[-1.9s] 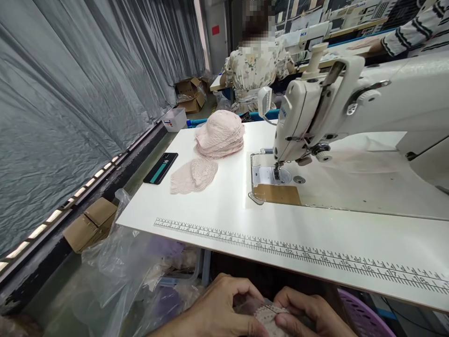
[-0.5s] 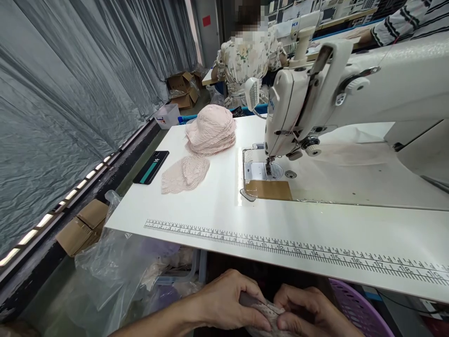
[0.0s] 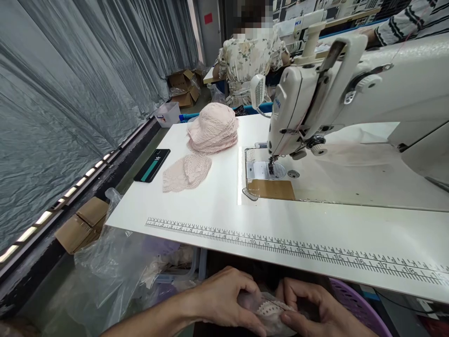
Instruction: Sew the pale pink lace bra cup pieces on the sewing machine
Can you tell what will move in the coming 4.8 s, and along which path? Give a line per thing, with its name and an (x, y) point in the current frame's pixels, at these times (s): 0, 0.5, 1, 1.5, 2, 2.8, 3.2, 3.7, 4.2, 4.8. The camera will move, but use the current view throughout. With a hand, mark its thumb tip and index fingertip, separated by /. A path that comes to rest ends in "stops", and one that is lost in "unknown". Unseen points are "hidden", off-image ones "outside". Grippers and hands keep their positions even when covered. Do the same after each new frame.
pale pink lace bra cup with mesh lining: (270, 313) (268, 314) (269, 317) (268, 327) (271, 327) (273, 332) (274, 329) (269, 331) (267, 334) (270, 335)
left hand: outside/(248, 312) (273, 329)/(268, 316) outside/(259, 319) (256, 334)/(262, 331) outside/(270, 328) outside/(270, 336) outside/(267, 332) outside/(258, 333) outside/(258, 334) outside
right hand: (276, 308)/(299, 318) (275, 320)/(290, 322) (272, 311)/(291, 320) (287, 314)/(286, 332) (286, 326)/outside outside (271, 329)/(286, 336) (282, 331)/outside (284, 329)/outside outside

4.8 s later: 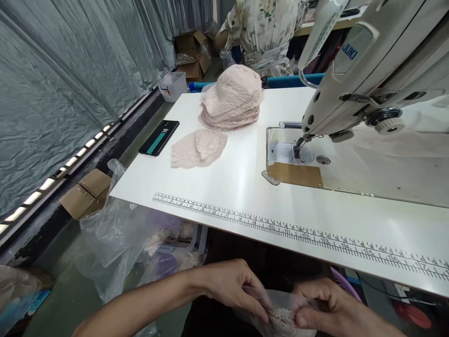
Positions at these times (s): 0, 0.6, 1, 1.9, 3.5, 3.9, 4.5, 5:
pale pink lace bra cup with mesh lining: (282, 315) (283, 313) (286, 312) (279, 310) (275, 310) (254, 296) (203, 172) (229, 96)
left hand: (276, 330)/(281, 318) (284, 331)/(282, 311) (278, 330)/(276, 308) (273, 335)/(272, 312) (264, 324)/(267, 310) (230, 306)/(255, 301) (158, 183)/(196, 173) (210, 93)/(212, 85)
right hand: (292, 323)/(296, 328) (288, 311)/(295, 325) (298, 329)/(304, 332) (289, 318)/(296, 318) unknown

